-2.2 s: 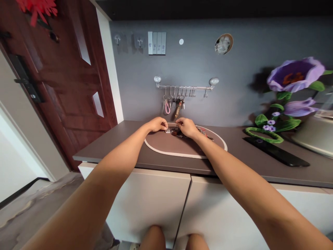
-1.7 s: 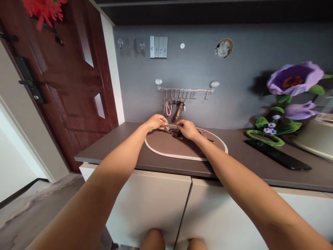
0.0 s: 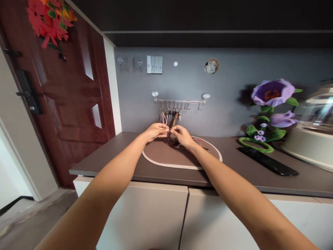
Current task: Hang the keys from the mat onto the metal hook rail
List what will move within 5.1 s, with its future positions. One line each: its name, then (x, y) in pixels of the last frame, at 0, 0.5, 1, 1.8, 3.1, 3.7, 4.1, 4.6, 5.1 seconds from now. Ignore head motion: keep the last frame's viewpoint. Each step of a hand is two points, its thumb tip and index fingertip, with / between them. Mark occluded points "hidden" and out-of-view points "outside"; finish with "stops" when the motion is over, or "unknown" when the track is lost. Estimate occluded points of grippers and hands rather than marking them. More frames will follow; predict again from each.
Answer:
small silver keys on a ring: (170, 132) (175, 128) (182, 117) stops
keys with brown leather strap: (174, 143) (174, 143) (174, 143) (174, 143) (174, 143) (174, 143) (182, 142) (180, 136) (177, 132)
left hand: (169, 130)/(168, 129) (169, 129)/(169, 129) (170, 133)/(171, 135) (169, 133)/(170, 136) (172, 135)/(173, 137) (178, 145)/(172, 145) (175, 141)/(172, 144) (172, 132)/(173, 133) (168, 125)/(172, 127)
right hand: (171, 131)/(172, 132) (177, 125)/(178, 126) (184, 113)/(184, 114) (184, 110)/(182, 109) (184, 118)/(183, 116) (184, 131)/(183, 129) stops

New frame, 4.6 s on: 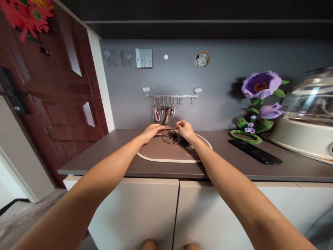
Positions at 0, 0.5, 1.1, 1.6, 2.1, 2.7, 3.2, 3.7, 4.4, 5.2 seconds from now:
keys with brown leather strap: (170, 131) (167, 126) (163, 120) (161, 118) (162, 120) (167, 123) (178, 122) (181, 116) (177, 113) (178, 115)
left hand: (165, 127)/(166, 128) (160, 120)/(165, 122) (153, 114)/(162, 117) (151, 112)/(160, 115) (154, 113)/(163, 115) (153, 115)/(160, 117) (167, 127)/(167, 130) (166, 129)/(167, 130) (163, 129)/(165, 131) (162, 129)/(164, 131)
right hand: (177, 126)/(175, 124) (177, 126)/(175, 124) (173, 126)/(172, 125) (169, 124)/(169, 123) (166, 128)/(165, 125) (174, 118)/(175, 121) (182, 113)/(181, 118) (184, 104)/(184, 109) (181, 101)/(181, 104) (181, 107)/(181, 107)

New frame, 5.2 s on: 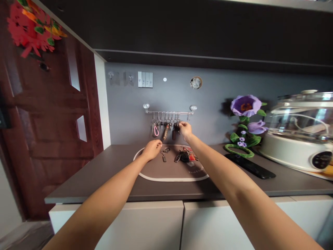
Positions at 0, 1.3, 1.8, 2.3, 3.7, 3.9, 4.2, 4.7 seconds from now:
black-headed keys with metal clip: (165, 153) (166, 153) (165, 153) (165, 152) (169, 147) (169, 146) (176, 141) (182, 131)
left hand: (161, 145)/(163, 146) (166, 152)/(164, 154) (162, 152)/(163, 154) (163, 146)/(163, 148) (166, 139)/(166, 141) (166, 140)/(166, 141) (164, 143)/(165, 145) (164, 144)/(164, 148)
right hand: (179, 122)/(178, 122) (171, 148)/(169, 147) (171, 148)/(168, 148) (169, 149)/(167, 148) (170, 139)/(170, 141) (172, 138)/(171, 139) (177, 134)/(177, 136) (182, 123)/(183, 124)

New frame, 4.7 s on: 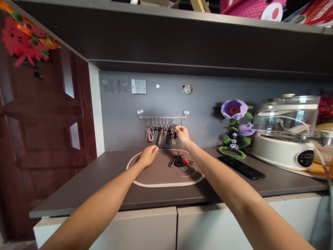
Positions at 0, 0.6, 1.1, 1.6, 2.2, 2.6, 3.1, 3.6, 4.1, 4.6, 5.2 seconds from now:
black car fob key bunch with red tag: (179, 161) (179, 161) (179, 161) (179, 161) (179, 161) (179, 161) (177, 160) (176, 160) (170, 155) stops
left hand: (157, 149)/(158, 153) (158, 149)/(159, 153) (158, 150)/(158, 154) (158, 150)/(159, 153) (170, 150)/(170, 148) (175, 157)/(174, 155) (176, 165)/(171, 166) (171, 152)/(171, 157) (165, 143)/(167, 146) (163, 140)/(167, 145) (162, 142)/(165, 146)
right hand: (175, 127)/(176, 128) (174, 123)/(174, 124) (174, 126)/(174, 127) (174, 129)/(174, 129) (183, 145)/(182, 143) (184, 151)/(181, 150) (182, 152)/(179, 151) (181, 154)/(178, 153) (179, 153)/(176, 151) (177, 151)/(175, 150) (180, 147)/(179, 149)

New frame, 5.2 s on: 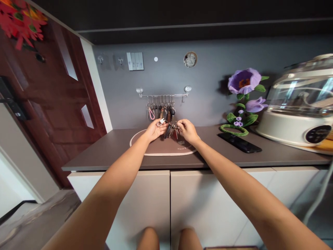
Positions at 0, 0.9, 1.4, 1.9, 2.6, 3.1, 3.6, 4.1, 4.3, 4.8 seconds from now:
black car fob key bunch with red tag: (170, 129) (177, 127) (177, 117) (176, 113) (176, 109) (176, 112) stops
left hand: (161, 119)/(164, 123) (176, 131)/(176, 134) (167, 123)/(170, 127) (168, 123)/(170, 127) (168, 123)/(170, 127) (168, 123)/(170, 127) (169, 126)/(171, 128) (171, 130)/(173, 130) stops
right hand: (179, 123)/(177, 126) (182, 116)/(180, 120) (181, 106)/(181, 111) unknown

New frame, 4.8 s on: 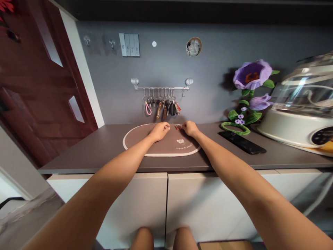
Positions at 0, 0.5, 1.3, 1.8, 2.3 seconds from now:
small key set with red tag: (179, 128) (172, 124) (167, 124) (168, 126) (168, 127)
left hand: (169, 128)/(171, 127) (169, 125)/(169, 125) (165, 120)/(166, 123) (167, 120)/(167, 122) (168, 119)/(168, 122)
right hand: (180, 127)/(182, 131) (176, 122)/(174, 125) (175, 120)/(174, 124) (170, 124)/(170, 123) (171, 120)/(171, 122)

